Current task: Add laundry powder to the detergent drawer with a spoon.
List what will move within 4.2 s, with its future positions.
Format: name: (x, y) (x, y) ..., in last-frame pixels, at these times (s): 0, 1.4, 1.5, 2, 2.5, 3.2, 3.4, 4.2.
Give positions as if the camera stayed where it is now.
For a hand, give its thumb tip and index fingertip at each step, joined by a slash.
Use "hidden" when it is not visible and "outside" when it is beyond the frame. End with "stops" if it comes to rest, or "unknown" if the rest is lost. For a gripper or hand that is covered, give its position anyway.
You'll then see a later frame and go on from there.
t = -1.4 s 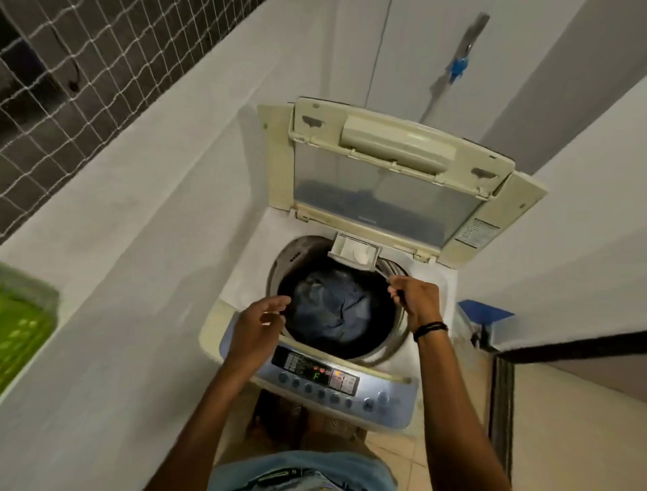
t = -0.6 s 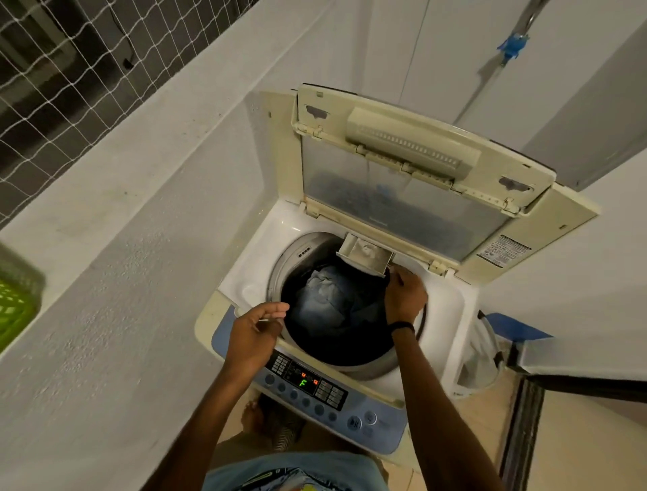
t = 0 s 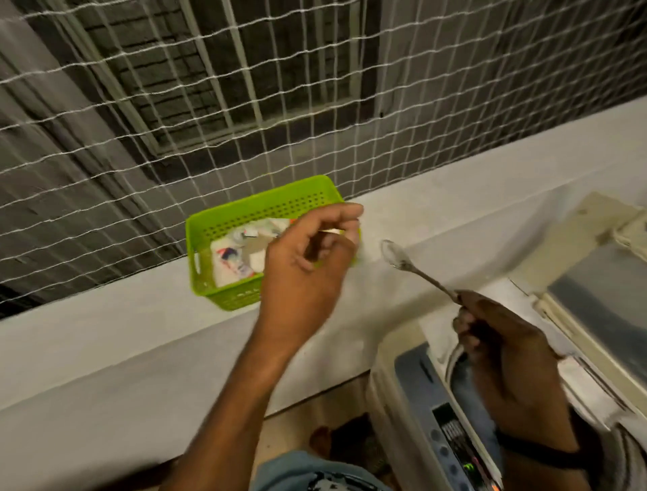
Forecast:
metal spoon: (427, 277) (272, 244) (274, 245) (283, 250) (333, 280) (644, 427) stops
left hand: (339, 229)/(346, 211) (218, 222)/(224, 211) (218, 219)/(225, 209) (218, 217)/(226, 207) (277, 213)/(283, 206) (523, 362)/(528, 357) (534, 382)/(542, 377) (551, 391)/(555, 384)
right hand: (459, 304)/(445, 300) (290, 232)/(281, 228) (292, 232)/(283, 225) (313, 246)/(298, 245) (370, 287)/(360, 286) outside outside/(641, 441) outside/(640, 445)

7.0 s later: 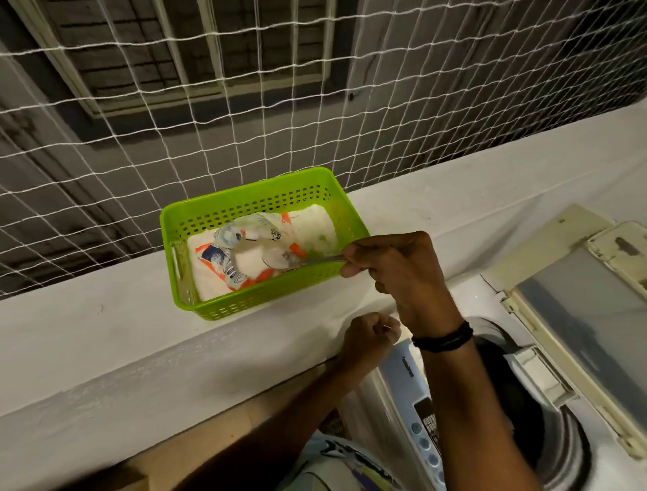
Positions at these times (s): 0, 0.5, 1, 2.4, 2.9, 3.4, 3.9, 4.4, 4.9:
metal spoon: (314, 260) (491, 320) (605, 417) (576, 398) (460, 274) (284, 258) (266, 244) (270, 250) (299, 260)
right hand: (356, 252)/(348, 256) (532, 343)/(524, 341) (624, 437)/(616, 433) (588, 421)/(582, 414) (512, 303)/(501, 293) (309, 244)/(309, 259) (290, 235)/(283, 243) (300, 235)/(289, 239) (338, 255)/(330, 252)

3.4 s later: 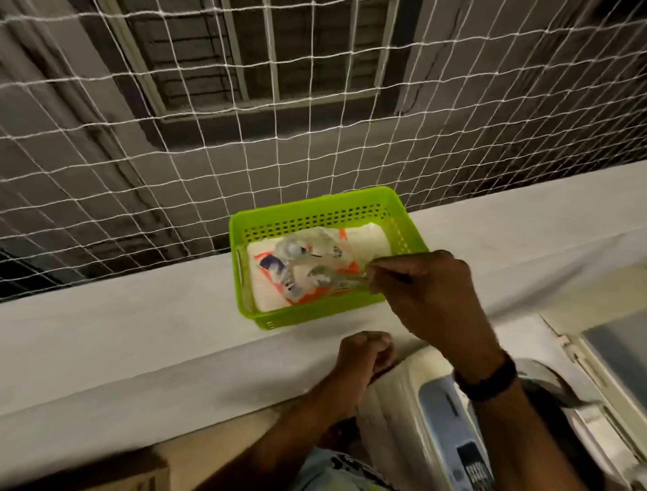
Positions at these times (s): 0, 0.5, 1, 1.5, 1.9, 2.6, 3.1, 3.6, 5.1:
metal spoon: (349, 278) (327, 261) (331, 267) (361, 281) (469, 315) outside outside outside (332, 273)
left hand: (388, 344)/(393, 347) (378, 344)/(383, 344) (380, 345)/(386, 343) (397, 354)/(404, 353) (436, 371)/(441, 370) (573, 424)/(575, 429) (584, 423)/(584, 432) (592, 423)/(591, 431) (239, 294)/(256, 280)
right hand: (376, 267)/(374, 282) (353, 254)/(344, 261) (363, 255)/(352, 258) (403, 281)/(395, 277) (523, 334)/(511, 326) outside outside outside (346, 268)/(338, 272)

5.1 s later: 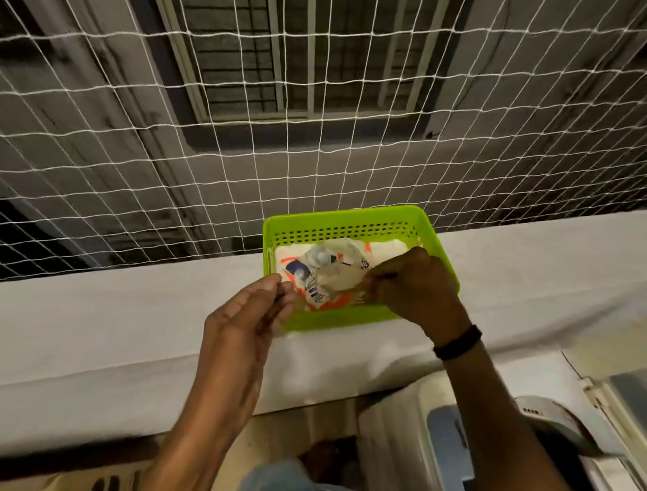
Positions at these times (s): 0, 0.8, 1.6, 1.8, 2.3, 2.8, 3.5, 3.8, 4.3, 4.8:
metal spoon: (357, 284) (388, 293) outside outside outside outside outside (447, 320) (361, 280) (372, 288)
left hand: (270, 293)/(286, 282) (283, 290)/(302, 276) (615, 414)/(626, 414) outside (627, 455)/(595, 469) (630, 450)/(607, 474) (493, 365)/(515, 396) (400, 364)/(424, 388) (383, 370)/(403, 391) (426, 382)/(442, 405)
right hand: (371, 281)/(363, 283) (429, 294)/(418, 292) outside outside outside outside outside (469, 319)/(455, 319) (381, 265)/(391, 268) (476, 322)/(465, 319)

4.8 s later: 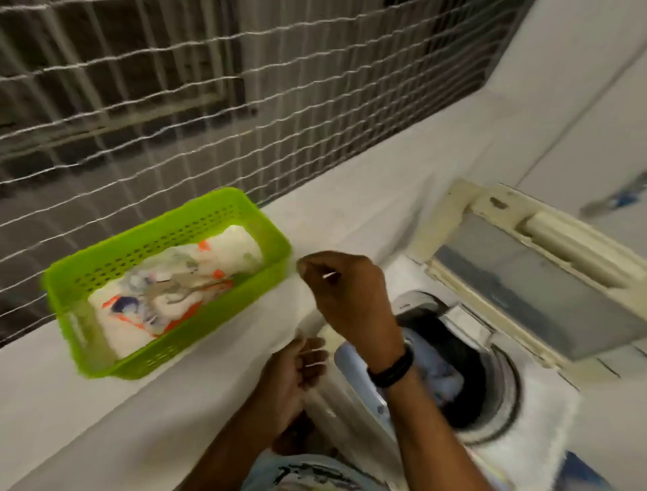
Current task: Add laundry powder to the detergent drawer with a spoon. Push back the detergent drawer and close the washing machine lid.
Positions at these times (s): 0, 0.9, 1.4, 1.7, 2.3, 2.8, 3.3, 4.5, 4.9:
left hand: (307, 336)/(326, 347) (464, 319)/(460, 324) (452, 320)/(453, 322) (453, 319)/(453, 322) (463, 309)/(458, 312) (462, 317)/(462, 313) (463, 316)/(464, 312) (465, 311)/(462, 310) (466, 311)/(461, 309)
right hand: (304, 269)/(296, 272) (498, 345)/(491, 349) (480, 340)/(479, 342) (481, 338)/(479, 341) (484, 330)/(482, 334) (481, 333)/(489, 343) (481, 332)/(480, 335) (487, 326)/(488, 325) (487, 326)/(484, 328)

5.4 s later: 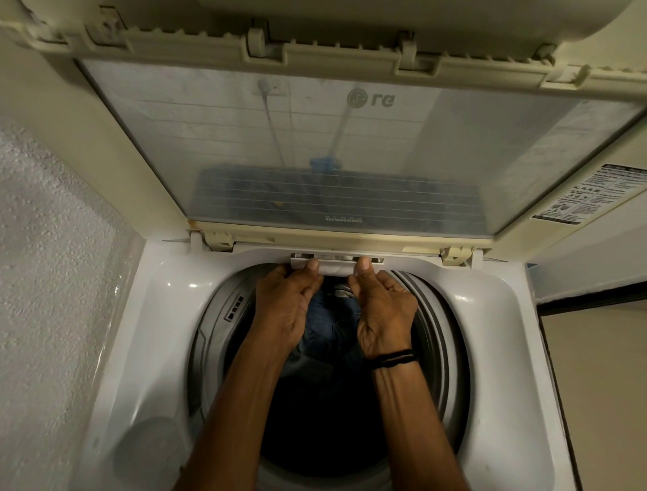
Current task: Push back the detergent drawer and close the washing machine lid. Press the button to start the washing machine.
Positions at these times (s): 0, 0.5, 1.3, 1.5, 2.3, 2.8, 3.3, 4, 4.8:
folding washing machine lid: (350, 109) (350, 109) (350, 109) (350, 109) (368, 134) (358, 367) (339, 370) (334, 381) (358, 430)
left hand: (316, 264)/(314, 261) (319, 264)/(317, 261) (303, 281)/(298, 273) (269, 186)/(259, 162) outside outside outside outside outside
right hand: (361, 263)/(362, 268) (356, 267)/(356, 269) (363, 282)/(374, 275) (423, 206)/(419, 198) outside outside outside outside outside

